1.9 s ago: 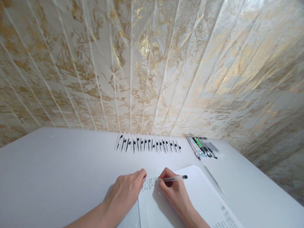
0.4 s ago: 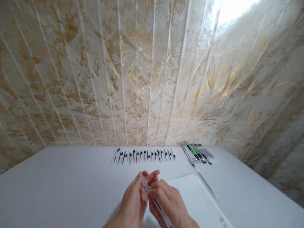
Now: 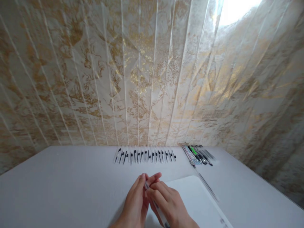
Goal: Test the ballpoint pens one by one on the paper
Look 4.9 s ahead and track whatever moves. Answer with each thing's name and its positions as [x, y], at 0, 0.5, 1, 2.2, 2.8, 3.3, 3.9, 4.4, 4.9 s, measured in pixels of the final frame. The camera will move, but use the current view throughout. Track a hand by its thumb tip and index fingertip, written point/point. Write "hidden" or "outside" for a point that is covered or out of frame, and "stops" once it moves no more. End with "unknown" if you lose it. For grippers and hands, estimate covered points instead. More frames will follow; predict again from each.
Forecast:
clear ballpoint pen with black end: [157, 206] [189, 156] [211, 184] [207, 184] stops
clear ballpoint pen barrel: hidden hidden hidden hidden [175, 154] [179, 165] [171, 180] [174, 188] [151, 191]
thin black ink refill: hidden hidden hidden hidden hidden hidden [176, 180] [176, 180] [171, 174]
left hand: [147, 175]/[149, 178] [168, 206]/[165, 184] [160, 225]/[165, 199] [160, 223]/[164, 201] [161, 216]/[163, 196] [157, 218]/[164, 197] [158, 202]/[167, 183] [161, 185]/[168, 185] [154, 165]/[153, 168]
right hand: [152, 200]/[147, 203] [183, 161]/[183, 165] [208, 177]/[213, 183] [199, 167]/[200, 168] [172, 150]/[174, 147] [177, 164]/[179, 162] [199, 168]/[193, 166] [189, 173]/[184, 173] [180, 176]/[177, 177]

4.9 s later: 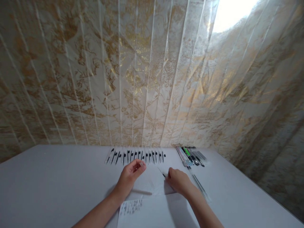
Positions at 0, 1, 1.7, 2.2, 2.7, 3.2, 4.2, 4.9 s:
clear ballpoint pen barrel: [142, 192] [142, 177] [146, 173] [143, 167] [145, 167] [147, 171] [149, 175] [149, 174]
thin black ink refill: [163, 174] [156, 166] hidden hidden hidden hidden hidden hidden
small black pen end plug: hidden hidden [160, 175] [153, 167] [152, 168] [150, 170] [153, 174] hidden
left hand: [146, 165]/[145, 168] [150, 173]/[152, 176] [149, 173]/[150, 175] [143, 169]/[146, 170] [146, 170]/[151, 172] [149, 172]/[151, 176] [152, 176]/[153, 182] [150, 174]/[151, 179]
right hand: [172, 177]/[169, 177] [155, 169]/[158, 169] [162, 162]/[161, 166] [152, 168]/[151, 162] [152, 166]/[151, 164] [151, 172]/[150, 172] [152, 168]/[155, 179] [151, 171]/[157, 181]

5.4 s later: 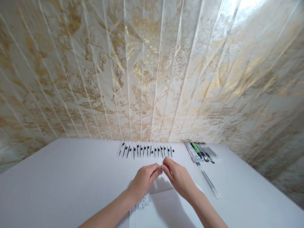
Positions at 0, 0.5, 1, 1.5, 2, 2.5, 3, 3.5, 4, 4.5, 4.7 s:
clear ballpoint pen barrel: [159, 168] [159, 168] [157, 162] [172, 174] [172, 201] [171, 203] [170, 204] [182, 195] [223, 165] [185, 162] [184, 160]
small black pen end plug: hidden hidden [161, 161] [186, 173] [187, 201] [185, 205] [183, 205] [198, 207] [251, 175] [202, 171] [201, 169]
clear pen cap: hidden hidden hidden hidden [173, 168] [173, 168] [173, 168] [173, 168] [166, 158] [158, 147] [163, 149]
left hand: [162, 171]/[162, 177] [162, 170]/[162, 177] [159, 162]/[159, 170] [154, 163]/[157, 162] [142, 197]/[144, 200] [144, 195]/[146, 197] [144, 196]/[145, 198] [145, 189]/[149, 188] [174, 163]/[176, 165] [155, 147]/[158, 145] [160, 147]/[162, 147]
right hand: [162, 165]/[164, 172] [163, 164]/[166, 174] [166, 158]/[166, 172] [159, 176]/[157, 179] [156, 200]/[158, 203] [154, 201]/[158, 206] [155, 202]/[159, 207] [173, 184]/[168, 183] [208, 159]/[206, 162] [174, 156]/[173, 159] [175, 157]/[173, 158]

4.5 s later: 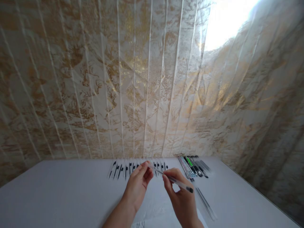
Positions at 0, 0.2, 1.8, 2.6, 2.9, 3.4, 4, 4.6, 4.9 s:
clear ballpoint pen barrel: [175, 181] [174, 179] [205, 202] hidden hidden hidden hidden [204, 201] [204, 201]
clear ballpoint pen barrel: hidden hidden hidden [171, 169] [168, 169] [170, 171] [174, 177] [157, 184] [151, 184]
thin black ink refill: hidden hidden hidden hidden hidden hidden [178, 183] [146, 171] [131, 159]
left hand: [147, 166]/[150, 163] [152, 166]/[154, 166] [152, 168]/[152, 167] [142, 160]/[143, 158] [140, 158]/[142, 157] [146, 165]/[147, 163] [154, 179]/[153, 176] [141, 158]/[139, 164] [127, 150]/[125, 156]
right hand: [164, 176]/[163, 179] [165, 176]/[163, 178] [203, 200]/[205, 194] [171, 167]/[173, 164] [166, 165]/[168, 161] [166, 167]/[168, 163] [167, 176]/[168, 174] [153, 182]/[152, 190] [146, 190]/[146, 191]

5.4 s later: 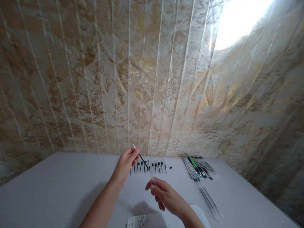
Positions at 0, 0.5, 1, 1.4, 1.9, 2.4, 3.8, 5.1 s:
clear ballpoint pen barrel: [155, 183] [186, 176] [194, 180] [170, 173] [161, 172] [161, 173] [167, 189] [153, 191]
small black pen end plug: hidden [187, 206] [186, 196] hidden hidden hidden hidden hidden
left hand: [141, 149]/[139, 155] [168, 177]/[168, 173] [182, 198]/[180, 196] [151, 157]/[150, 157] [160, 162]/[158, 163] [162, 165]/[158, 170] [161, 162]/[162, 167] [153, 159]/[153, 162]
right hand: [149, 186]/[147, 190] [183, 162]/[173, 171] [186, 161]/[179, 169] [165, 169]/[161, 178] [160, 174]/[156, 169] [159, 176]/[159, 183] [161, 173]/[161, 188] [150, 179]/[151, 186]

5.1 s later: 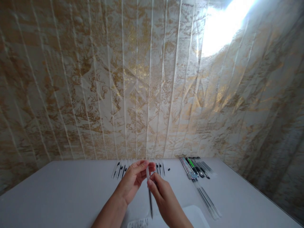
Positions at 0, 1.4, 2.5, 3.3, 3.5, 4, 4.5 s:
clear ballpoint pen barrel: [150, 192] [177, 175] [168, 209] [167, 208] [168, 208] [168, 209] [163, 203]
small black pen end plug: hidden [194, 182] [180, 207] [179, 206] stops
left hand: [149, 161]/[149, 164] [139, 218]/[137, 218] [142, 212]/[141, 217] [141, 212]/[141, 218] [141, 212]/[140, 218] [141, 212]/[140, 218] [142, 206]/[141, 188]
right hand: [147, 180]/[148, 188] [169, 173]/[163, 172] [156, 210]/[159, 214] [156, 209]/[160, 214] [157, 209]/[161, 214] [156, 209]/[160, 215] [152, 201]/[153, 205]

